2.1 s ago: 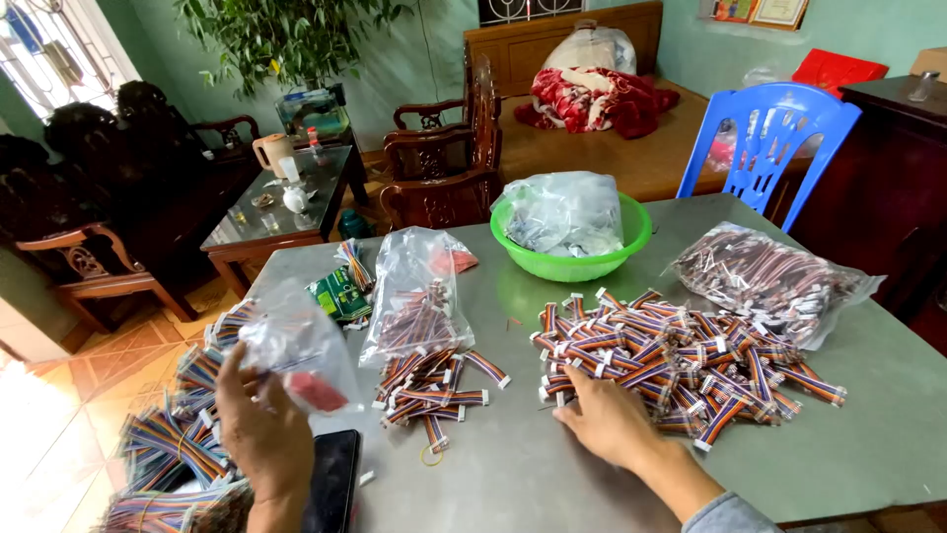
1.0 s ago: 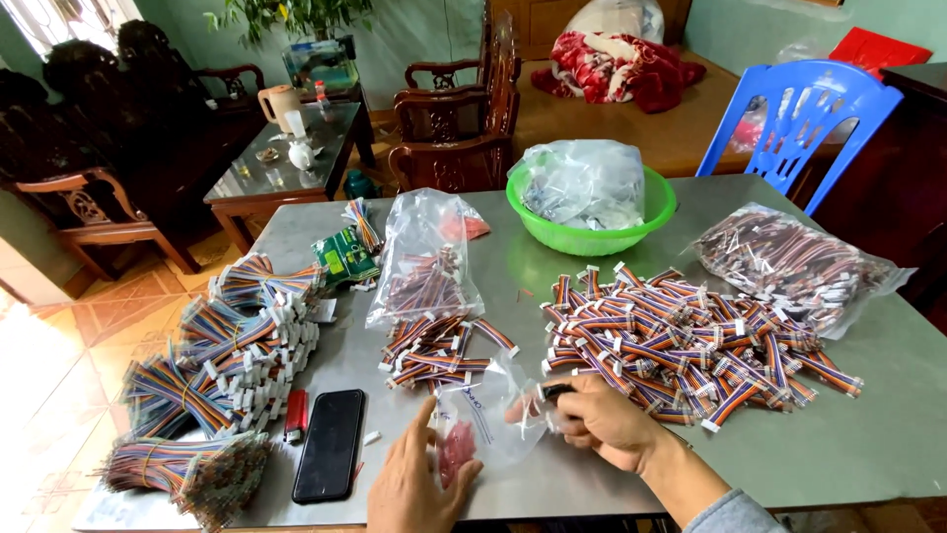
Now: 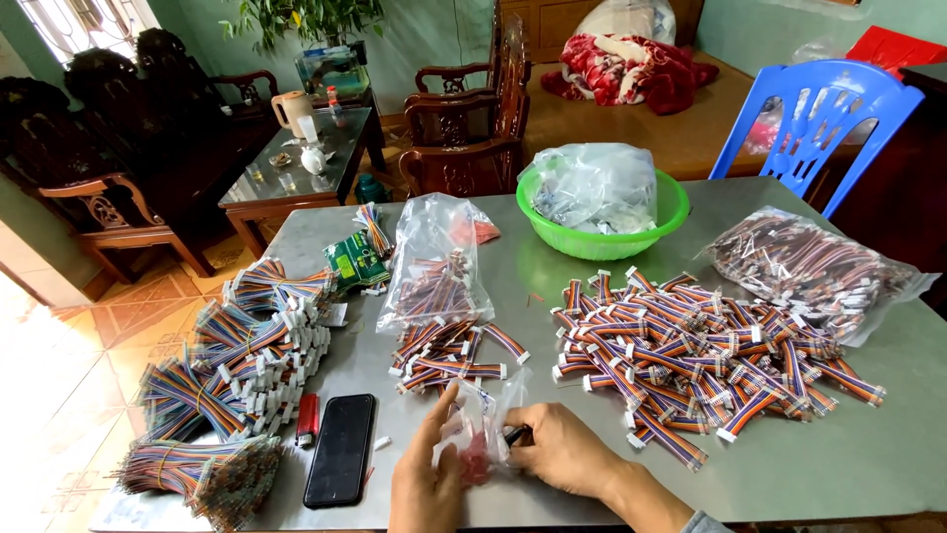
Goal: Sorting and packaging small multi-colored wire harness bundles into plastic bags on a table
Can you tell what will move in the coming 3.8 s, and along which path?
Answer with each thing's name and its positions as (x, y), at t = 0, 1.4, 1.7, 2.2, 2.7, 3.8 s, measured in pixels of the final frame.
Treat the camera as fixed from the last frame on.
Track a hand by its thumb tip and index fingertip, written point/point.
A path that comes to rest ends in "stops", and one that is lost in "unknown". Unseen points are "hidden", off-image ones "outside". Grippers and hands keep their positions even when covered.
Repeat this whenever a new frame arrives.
small clear bag of red pieces: (482, 429) (482, 429) (482, 423) (470, 418) (464, 416) (482, 416)
small black tool with white tip: (516, 435) (523, 429) (541, 413) (548, 419) (507, 427) (508, 434)
left hand: (443, 463)/(454, 386) (443, 463)/(466, 412) (434, 460)/(458, 413) (421, 453)/(440, 406) (416, 455)/(442, 410) (453, 416)/(467, 386)
right hand: (515, 456)/(485, 452) (504, 456)/(510, 449) (511, 430)/(509, 418) (532, 444)/(534, 415) (506, 432)/(478, 429) (514, 441)/(500, 431)

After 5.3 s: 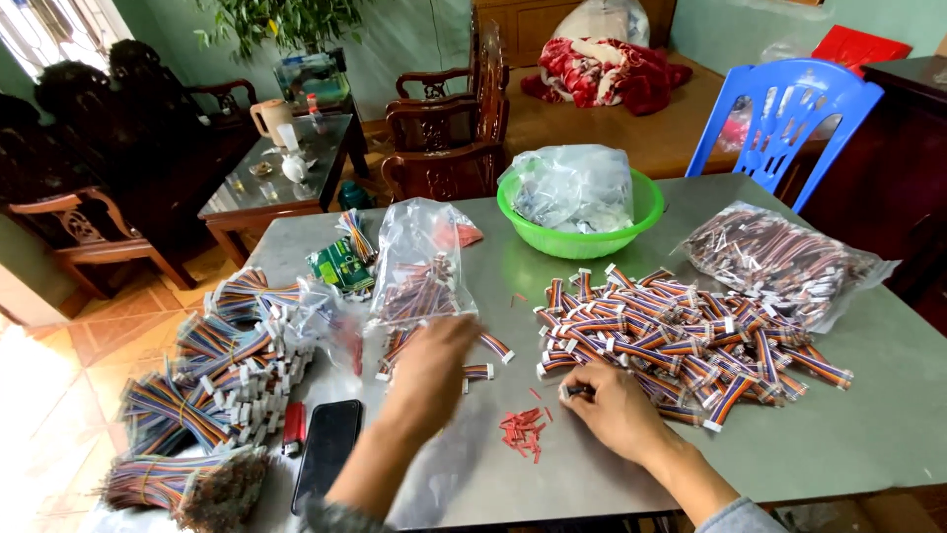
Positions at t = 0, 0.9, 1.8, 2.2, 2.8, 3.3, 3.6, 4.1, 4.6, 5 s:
small black tool with white tip: (577, 391) (553, 363) (548, 438) (535, 454) (530, 437) (555, 417) (565, 411) (584, 403) (556, 409) (569, 413)
short multicolored wire harness: hidden hidden (513, 423) (511, 441) (514, 434) (532, 413) (545, 423) hidden hidden hidden
short multicolored wire harness: hidden hidden hidden hidden hidden hidden hidden hidden (447, 322) (511, 400)
left hand: (449, 356)/(483, 323) (480, 318)/(493, 306) (495, 429)/(498, 409) (509, 434)/(516, 423) (512, 433)/(516, 422) (503, 418)/(504, 413) (510, 428)/(513, 420) (474, 375)/(497, 365) (444, 330)/(456, 320) (477, 416)/(474, 405)
right hand: (568, 397)/(563, 402) (564, 364)/(565, 361) (533, 434)/(520, 405) (514, 449)/(501, 424) (530, 435)/(539, 443) (542, 439)/(540, 393) (546, 442)/(552, 395) (570, 418)/(568, 409) (570, 412)/(567, 409) (558, 422)/(535, 404)

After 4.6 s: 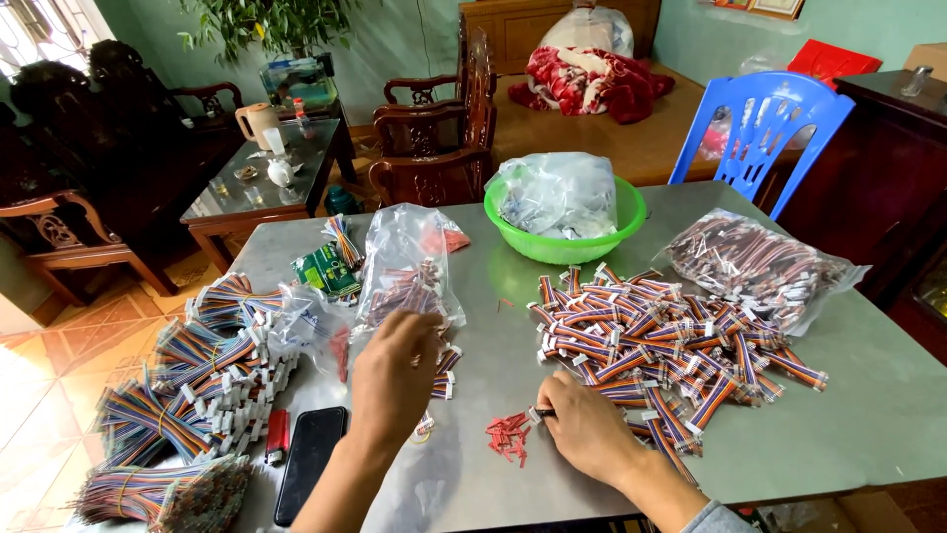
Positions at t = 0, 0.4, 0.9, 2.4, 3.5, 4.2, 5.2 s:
small black tool with white tip: (542, 413) (554, 416) (526, 444) (576, 378) (556, 416) (527, 450) (547, 419)
short multicolored wire harness: (434, 326) (497, 404) (500, 435) hidden hidden hidden hidden
short multicolored wire harness: hidden hidden hidden hidden (503, 403) (504, 435) (520, 428)
left hand: (430, 335)/(442, 324) (463, 421)/(460, 410) (494, 435)/(496, 423) (443, 373)/(444, 366) (470, 419)/(470, 405) (503, 435)/(511, 424) (503, 430)/(505, 423)
right hand: (555, 416)/(552, 413) (543, 425)/(520, 407) (508, 446)/(493, 425) (576, 383)/(556, 378) (543, 424)/(519, 410) (512, 448)/(495, 420) (536, 431)/(542, 426)

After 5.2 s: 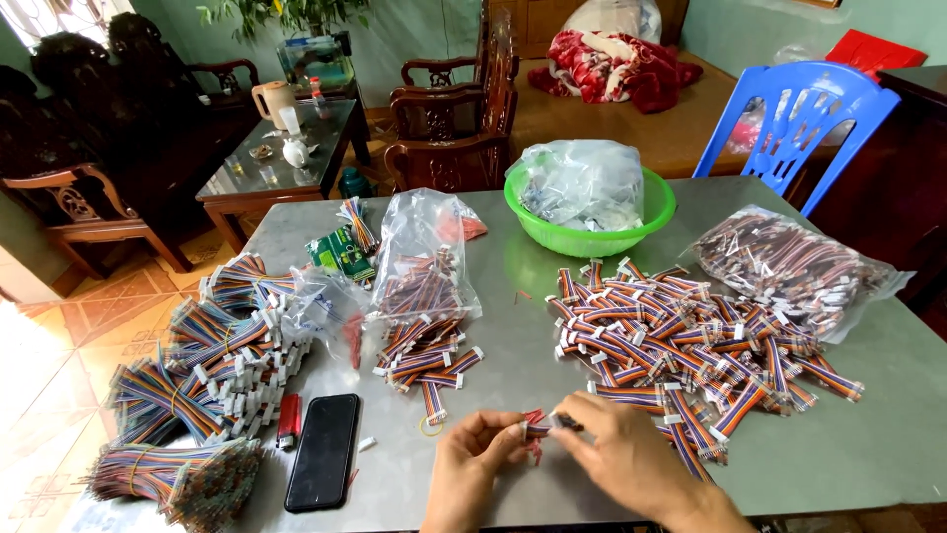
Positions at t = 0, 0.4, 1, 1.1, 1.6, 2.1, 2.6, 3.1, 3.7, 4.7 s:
small black tool with white tip: (567, 422) (581, 408) (559, 417) (565, 415) (570, 447) (543, 443) (545, 430) (557, 422) (561, 405) (587, 416)
short multicolored wire harness: hidden hidden (474, 327) (489, 342) (530, 401) (522, 425) (532, 429) (534, 423) hidden hidden
left hand: (519, 430)/(522, 423) (477, 356)/(475, 350) (442, 331)/(447, 312) (454, 362)/(456, 340) (495, 410)/(495, 399) (520, 424)/(531, 413) (524, 427)/(528, 417) (521, 420)/(525, 415) (461, 387)/(464, 386) (476, 396)/(476, 381)
right hand: (554, 433)/(561, 429) (566, 419)/(568, 421) (566, 422)/(563, 419) (572, 425)/(558, 417) (564, 434)/(547, 398) (532, 439)/(512, 409) (542, 432)/(559, 443) (540, 434)/(553, 426) (557, 411)/(548, 406) (568, 425)/(553, 399)

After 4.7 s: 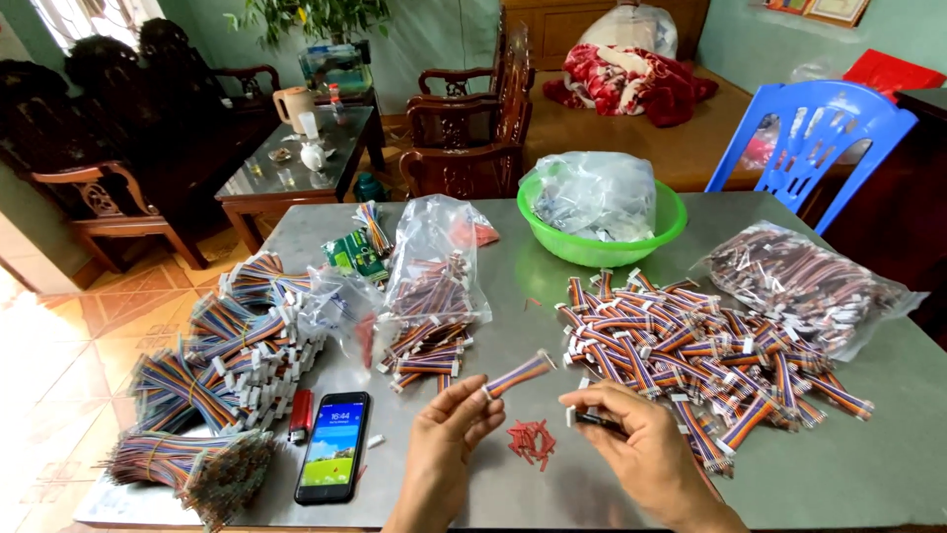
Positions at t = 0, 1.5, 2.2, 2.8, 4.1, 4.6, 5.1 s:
small black tool with white tip: (593, 420) (545, 432) (578, 399) (554, 419) (576, 446) (562, 446) (562, 432)
short multicolored wire harness: (518, 375) (535, 429) hidden hidden hidden hidden hidden
short multicolored wire harness: hidden hidden hidden hidden (548, 402) (536, 431) (541, 430)
left hand: (484, 397)/(484, 382) (532, 428)/(529, 421) (517, 411)/(524, 397) (442, 369)/(463, 350) (515, 417)/(515, 404) (531, 427)/(540, 418) (529, 427)/(531, 419)
right hand: (574, 428)/(560, 402) (548, 434)/(559, 446) (599, 412)/(585, 406) (555, 431)/(540, 412) (557, 432)/(544, 406) (545, 442)/(531, 417) (556, 434)/(576, 446)

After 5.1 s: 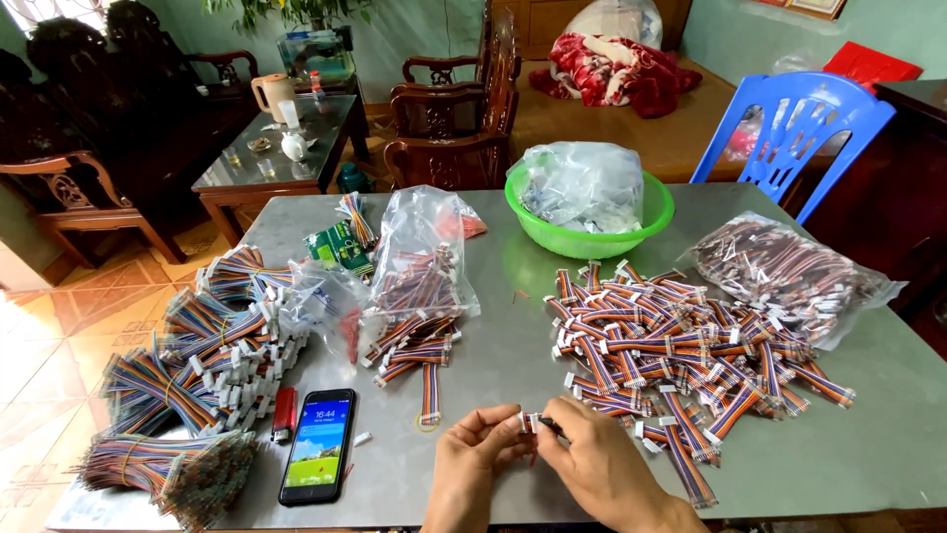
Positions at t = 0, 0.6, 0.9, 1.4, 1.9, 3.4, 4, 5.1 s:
small black tool with white tip: (549, 425) (546, 422) (629, 358) (567, 429) (561, 431) (537, 444) (545, 423) (575, 393)
left hand: (516, 421)/(518, 412) (516, 423)/(513, 412) (388, 369)/(418, 337) (393, 372)/(403, 362) (404, 346)/(395, 349) (504, 416)/(505, 401) (507, 418)/(509, 409) (436, 380)/(430, 363)
right hand: (543, 428)/(563, 439) (537, 444)/(539, 417) (611, 375)/(618, 343) (554, 441)/(558, 437) (561, 436)/(561, 433) (527, 422)/(521, 405) (536, 425)/(548, 437) (581, 404)/(562, 395)

